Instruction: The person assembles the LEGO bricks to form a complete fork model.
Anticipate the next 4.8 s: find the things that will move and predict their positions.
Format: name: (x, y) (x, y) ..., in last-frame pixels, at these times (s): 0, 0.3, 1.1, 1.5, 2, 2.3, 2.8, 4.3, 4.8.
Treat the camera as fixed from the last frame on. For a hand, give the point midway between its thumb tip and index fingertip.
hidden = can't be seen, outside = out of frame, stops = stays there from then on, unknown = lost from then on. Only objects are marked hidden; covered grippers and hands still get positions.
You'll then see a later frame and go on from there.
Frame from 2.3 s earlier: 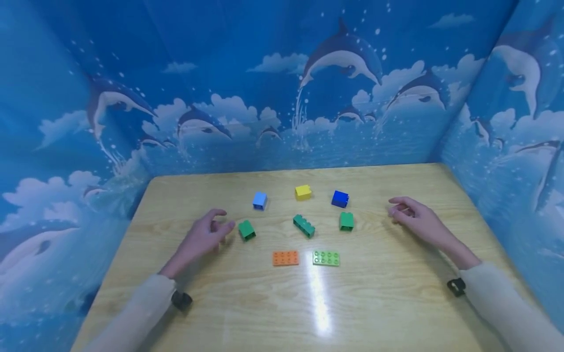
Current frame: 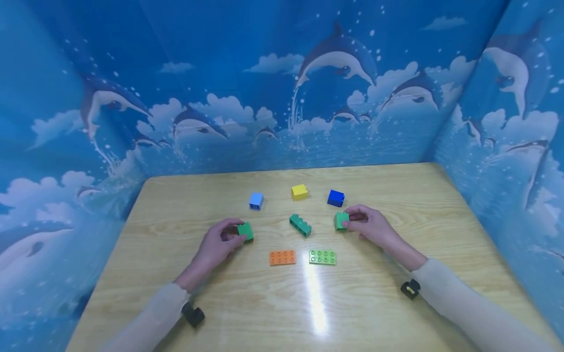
green square brick: (246, 232) (244, 232) (230, 234) (219, 232) (215, 230) stops
green square brick: (342, 221) (342, 222) (343, 226) (343, 226) (344, 226) (344, 225) (347, 223) (277, 220) (245, 221)
left hand: (243, 229) (240, 230) (228, 234) (218, 233) (214, 229) stops
right hand: (342, 219) (342, 219) (344, 224) (343, 225) (344, 225) (345, 224) (348, 220) (278, 218) (246, 219)

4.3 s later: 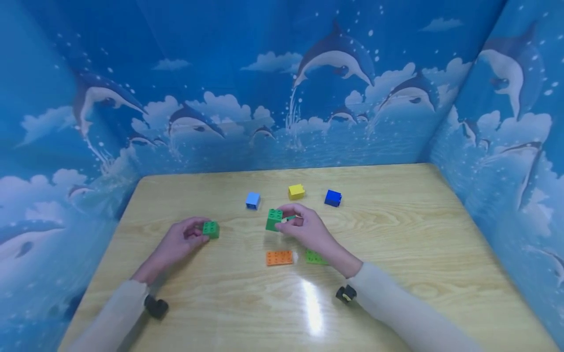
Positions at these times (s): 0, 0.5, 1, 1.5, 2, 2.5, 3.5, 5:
green square brick: (274, 220) (242, 221) (220, 219) (210, 222) stops
left hand: (208, 229) (209, 230) (208, 229) (208, 228) (208, 228) (206, 228) (207, 228) (239, 248)
right hand: (276, 217) (243, 219) (221, 219) (211, 219) (206, 222) (206, 223) (210, 220) (298, 237)

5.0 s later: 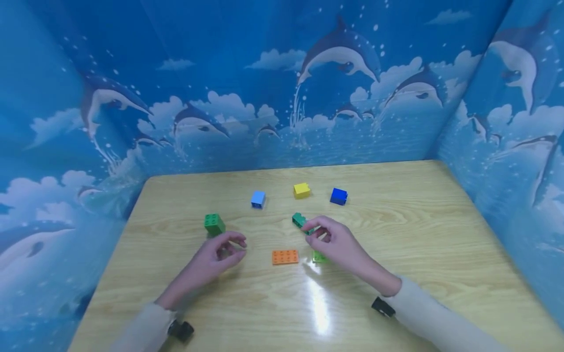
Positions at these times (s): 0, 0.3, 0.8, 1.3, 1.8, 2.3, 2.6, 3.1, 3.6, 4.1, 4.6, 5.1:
left hand: (245, 247) (257, 250) (267, 260) (278, 261) (281, 259) (287, 259) (288, 258) (287, 258) (287, 257) (286, 256) stops
right hand: (304, 236) (322, 245) (328, 257) (330, 259) (329, 257) (327, 256) (326, 256) (326, 255) (325, 253) (327, 249) (338, 227) (348, 203)

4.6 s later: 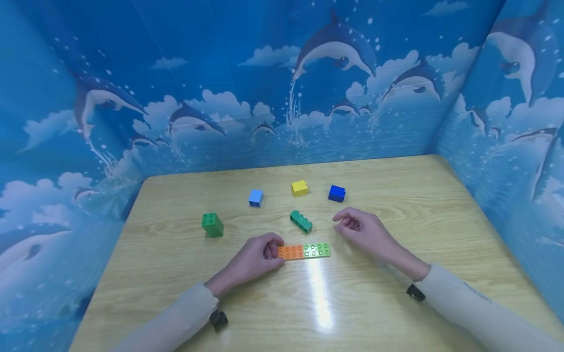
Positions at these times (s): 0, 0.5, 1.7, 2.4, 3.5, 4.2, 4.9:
dark blue square brick: (337, 194) (337, 194) (337, 193) (341, 197) (333, 226) (329, 242) (329, 245)
right hand: (336, 225) (346, 200) (341, 196) (345, 196) (335, 223) (328, 242) (328, 247)

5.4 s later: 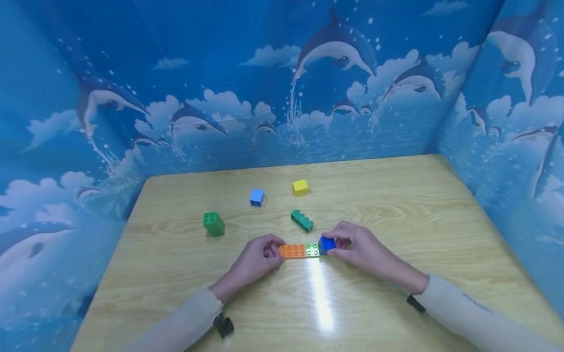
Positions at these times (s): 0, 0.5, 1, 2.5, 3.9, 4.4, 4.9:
right hand: (325, 246) (324, 247) (324, 247) (322, 246) (326, 216) (320, 197) (310, 189)

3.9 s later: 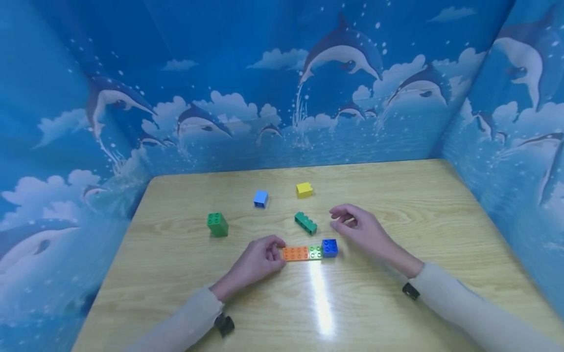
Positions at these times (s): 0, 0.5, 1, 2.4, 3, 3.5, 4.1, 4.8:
yellow square brick: (305, 190) (305, 190) (305, 190) (305, 190) (311, 189) (315, 189) (318, 189) (317, 195)
right hand: (331, 219) (324, 200) (314, 191) (307, 191) (314, 193) (318, 191) (321, 188) (319, 194)

